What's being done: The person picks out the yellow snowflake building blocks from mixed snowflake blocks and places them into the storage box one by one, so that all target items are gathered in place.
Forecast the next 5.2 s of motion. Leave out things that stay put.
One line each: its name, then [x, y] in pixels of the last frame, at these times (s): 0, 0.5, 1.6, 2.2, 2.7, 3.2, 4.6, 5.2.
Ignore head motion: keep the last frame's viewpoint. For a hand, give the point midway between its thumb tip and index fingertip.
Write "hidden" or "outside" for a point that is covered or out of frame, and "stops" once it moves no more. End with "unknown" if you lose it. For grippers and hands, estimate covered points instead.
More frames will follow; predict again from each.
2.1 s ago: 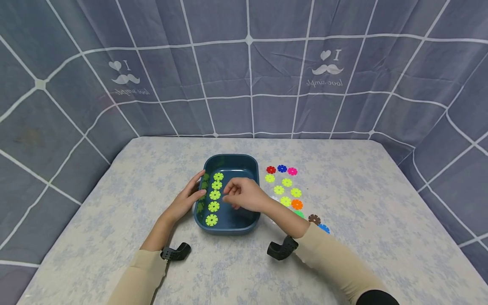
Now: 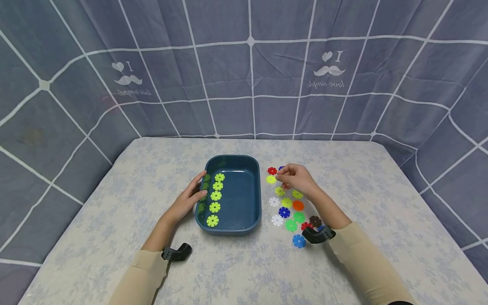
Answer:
yellow snowflake block: [287, 183] [287, 183] [288, 183] [290, 180] [288, 177] [280, 173] [253, 169] [242, 170]
right hand: [275, 177] [285, 177] [287, 184] [289, 180] [287, 176] [279, 171] [251, 166] [240, 166]

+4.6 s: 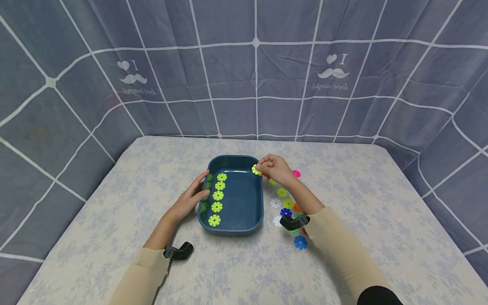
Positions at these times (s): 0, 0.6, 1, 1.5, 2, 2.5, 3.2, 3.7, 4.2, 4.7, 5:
yellow snowflake block: [256, 169] [246, 170] [238, 170] [235, 169] [227, 163] [228, 169] [235, 175] stops
right hand: [254, 166] [243, 166] [236, 167] [232, 166] [225, 160] [225, 165] [232, 172] [233, 175] stops

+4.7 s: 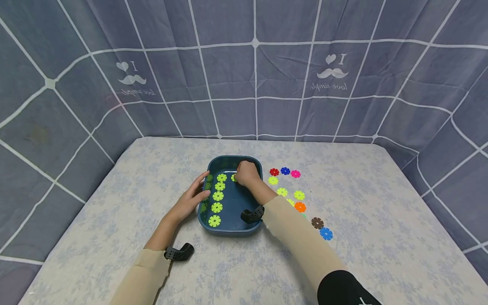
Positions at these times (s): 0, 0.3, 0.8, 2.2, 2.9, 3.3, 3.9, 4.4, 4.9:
right hand: [236, 176] [235, 175] [231, 166] [263, 170] [281, 177] [289, 183] [299, 188] [298, 195] [300, 193]

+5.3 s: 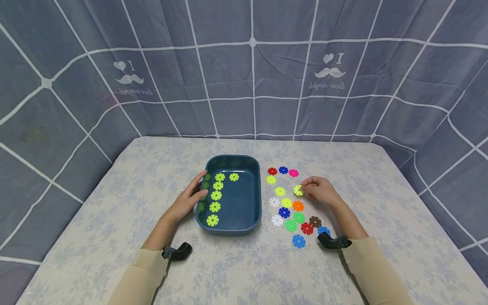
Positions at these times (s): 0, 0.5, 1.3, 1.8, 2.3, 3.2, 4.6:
yellow snowflake block: [298, 191] [292, 185] [280, 178] [269, 174] [259, 174] [239, 176] [232, 186]
right hand: [299, 188] [293, 182] [280, 176] [269, 171] [259, 170] [239, 172] [231, 182]

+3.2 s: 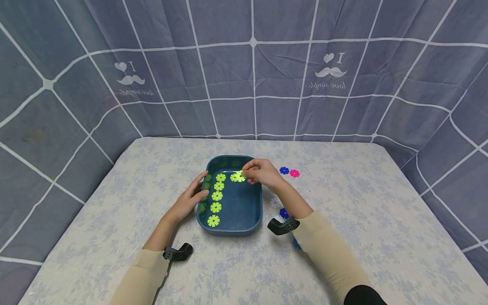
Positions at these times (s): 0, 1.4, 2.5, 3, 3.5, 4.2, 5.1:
yellow snowflake block: [240, 176] [233, 186] stops
right hand: [239, 173] [232, 182] [234, 184] [233, 184] [233, 183] [235, 178] [260, 173]

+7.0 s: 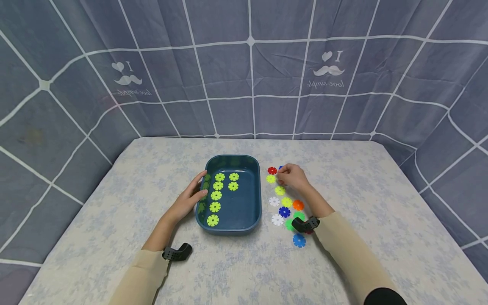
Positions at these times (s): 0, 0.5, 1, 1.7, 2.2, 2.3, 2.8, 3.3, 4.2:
yellow snowflake block: [271, 180] [271, 180] [271, 178] [271, 176] [273, 171] [273, 171] [268, 169] [257, 175] [236, 181]
right hand: [275, 175] [271, 179] [270, 180] [272, 174] [274, 169] [274, 168] [268, 167] [256, 172] [235, 177]

